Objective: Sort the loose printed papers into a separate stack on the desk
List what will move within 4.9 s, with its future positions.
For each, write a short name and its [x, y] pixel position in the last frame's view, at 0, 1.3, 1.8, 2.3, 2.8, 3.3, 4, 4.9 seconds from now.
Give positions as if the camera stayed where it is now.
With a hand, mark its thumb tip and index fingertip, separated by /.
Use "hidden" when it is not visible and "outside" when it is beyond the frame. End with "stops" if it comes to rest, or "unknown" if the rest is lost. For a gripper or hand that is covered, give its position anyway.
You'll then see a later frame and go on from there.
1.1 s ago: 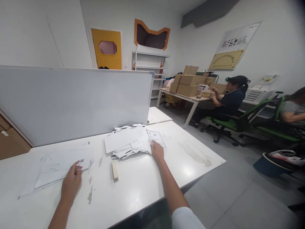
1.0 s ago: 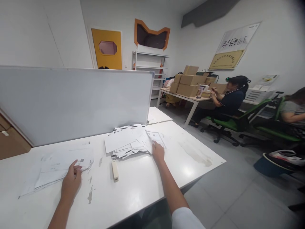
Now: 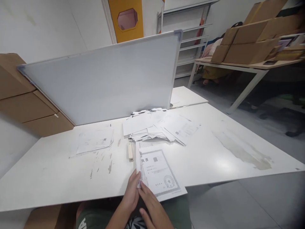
certificate papers with ornate border: [158, 173] [148, 176] [144, 177] [144, 177] [143, 171] [151, 171] [151, 175] [152, 175]
left hand: [139, 171]/[142, 167] [139, 177]/[145, 174] [135, 172]/[141, 170] [126, 183]/[129, 163] [134, 170]/[137, 168] [134, 179]/[136, 172] [115, 171]/[118, 168] [130, 166]/[131, 158]
right hand: [142, 211]/[137, 192] [159, 162]/[159, 164] [156, 166]/[155, 163] [162, 172]/[157, 172] [159, 164]/[158, 152] [168, 171]/[167, 167] [165, 172]/[165, 173] [165, 171]/[164, 171]

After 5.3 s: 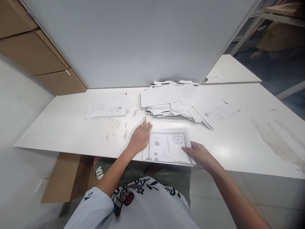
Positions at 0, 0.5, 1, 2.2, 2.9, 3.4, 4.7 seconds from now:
certificate papers with ornate border: [169, 147] [177, 146] [142, 122] [108, 106] stops
printed sheet with QR code: [219, 112] [219, 112] [219, 112] [201, 118] [172, 150] [197, 153] hidden
printed form with table: hidden hidden hidden [223, 102] [216, 112] [177, 148] [152, 151]
left hand: [149, 135]/[153, 126] [151, 138]/[151, 125] [122, 124]/[118, 116] [183, 124]/[183, 119] [154, 137]/[151, 129] [159, 141]/[158, 137] [132, 142]/[132, 146]
right hand: [182, 147]/[181, 146] [196, 150]/[196, 148] [179, 135]/[177, 131] [192, 134]/[187, 126] [216, 126]/[212, 122] [163, 164]/[160, 151] [168, 153]/[166, 153]

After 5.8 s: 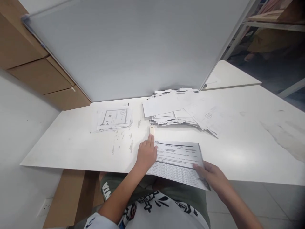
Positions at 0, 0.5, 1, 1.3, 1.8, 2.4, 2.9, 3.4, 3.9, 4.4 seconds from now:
printed form with table: [177, 162] [135, 116] [113, 121] [112, 116] stops
plain white sheet: [160, 106] [160, 106] [160, 106] [160, 106] [159, 102] [162, 103] [182, 171] [212, 165] hidden hidden
sheet with oval stamp: [211, 117] [211, 117] [211, 117] [211, 117] [221, 125] [224, 132] [218, 140] [175, 159] [190, 151] [181, 156]
left hand: [156, 147]/[154, 136] [156, 149]/[155, 136] [157, 151]/[158, 145] [155, 148]/[157, 137] [155, 114]/[159, 106] [145, 116]/[140, 106] [169, 149]/[171, 146] [168, 157]/[167, 143] [162, 151]/[161, 146] [171, 155]/[173, 153]
right hand: [195, 164]/[194, 167] [144, 118]/[143, 120] [126, 116]/[129, 112] [154, 110]/[157, 103] [217, 139]/[227, 133] [223, 140]/[221, 145] [223, 149]/[219, 155] [181, 166]/[175, 160] [173, 167]/[175, 155] [198, 161]/[213, 155]

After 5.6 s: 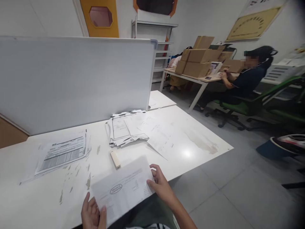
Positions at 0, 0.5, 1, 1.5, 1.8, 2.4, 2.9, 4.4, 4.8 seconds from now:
sheet with oval stamp: [123, 190] [135, 183] [142, 179] [140, 176] [140, 176] [128, 144] [51, 154] [62, 153] [62, 153]
lightly printed white sheets: [160, 137] [160, 137] [160, 137] [160, 137] [160, 137] [160, 137] [160, 137] [168, 146] [167, 145]
left hand: [102, 204]/[89, 194] [112, 191]/[110, 182] [119, 186]/[123, 177] [117, 178]/[123, 165] [115, 178]/[124, 165] [117, 177]/[123, 164] [121, 182]/[122, 167] [116, 172]/[121, 161] [116, 172]/[122, 161]
right hand: [148, 181]/[149, 170] [156, 171]/[154, 166] [160, 168]/[157, 162] [157, 164]/[156, 159] [158, 166]/[157, 160] [136, 154]/[136, 147] [72, 151]/[69, 144] [150, 142]/[155, 133] [155, 139]/[153, 135]

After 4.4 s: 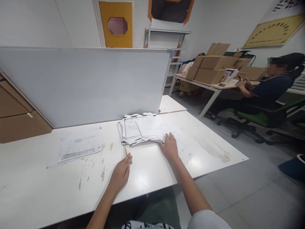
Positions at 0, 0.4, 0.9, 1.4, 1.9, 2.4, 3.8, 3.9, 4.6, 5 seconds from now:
lightly printed white sheets: [179, 148] [177, 146] [165, 159] [162, 166] [160, 169] [154, 175] [146, 185] [146, 183] [148, 174] [150, 168]
left hand: [128, 167]/[133, 157] [128, 166]/[134, 157] [151, 171]/[145, 155] [145, 162]/[142, 158] [139, 170]/[137, 166] [139, 166]/[143, 165] [123, 168]/[119, 161] [121, 167]/[115, 160] [125, 171]/[133, 158] [129, 164]/[128, 152]
right hand: [160, 142]/[165, 135] [165, 140]/[163, 137] [157, 160]/[153, 158] [163, 169]/[163, 156] [192, 187]/[180, 171] [171, 187]/[163, 171] [166, 179]/[159, 177] [166, 180]/[159, 178] [166, 172]/[160, 171] [171, 168]/[167, 169]

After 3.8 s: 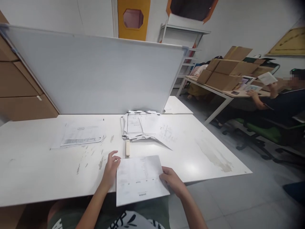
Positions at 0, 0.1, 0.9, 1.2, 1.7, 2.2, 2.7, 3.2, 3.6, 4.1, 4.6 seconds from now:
lightly printed white sheets: [140, 179] [141, 178] [144, 170] [146, 164] [118, 154] [88, 131] stops
sheet with faint diagram: [167, 135] [167, 135] [167, 135] [167, 135] [167, 135] [167, 135] [172, 136] [193, 165] [184, 169] [164, 166] hidden
blank white sheet: hidden hidden hidden hidden hidden [152, 126] [152, 126] [158, 132] [151, 126] [162, 135] [166, 170]
left hand: [120, 160]/[118, 153] [118, 159]/[114, 152] [121, 163]/[131, 153] [127, 158]/[127, 146] [105, 152]/[103, 148] [91, 135]/[89, 130] [125, 133]/[128, 130] [151, 142]/[155, 140] [147, 136]/[150, 133] [151, 148]/[156, 147] [147, 186]/[160, 183]
right hand: [161, 177]/[154, 174] [161, 178]/[155, 176] [162, 171]/[156, 169] [167, 168]/[164, 168] [158, 166]/[155, 160] [166, 148]/[166, 144] [169, 138]/[166, 136] [176, 175]/[177, 166] [180, 178]/[173, 164] [168, 174]/[166, 163] [191, 178]/[191, 176]

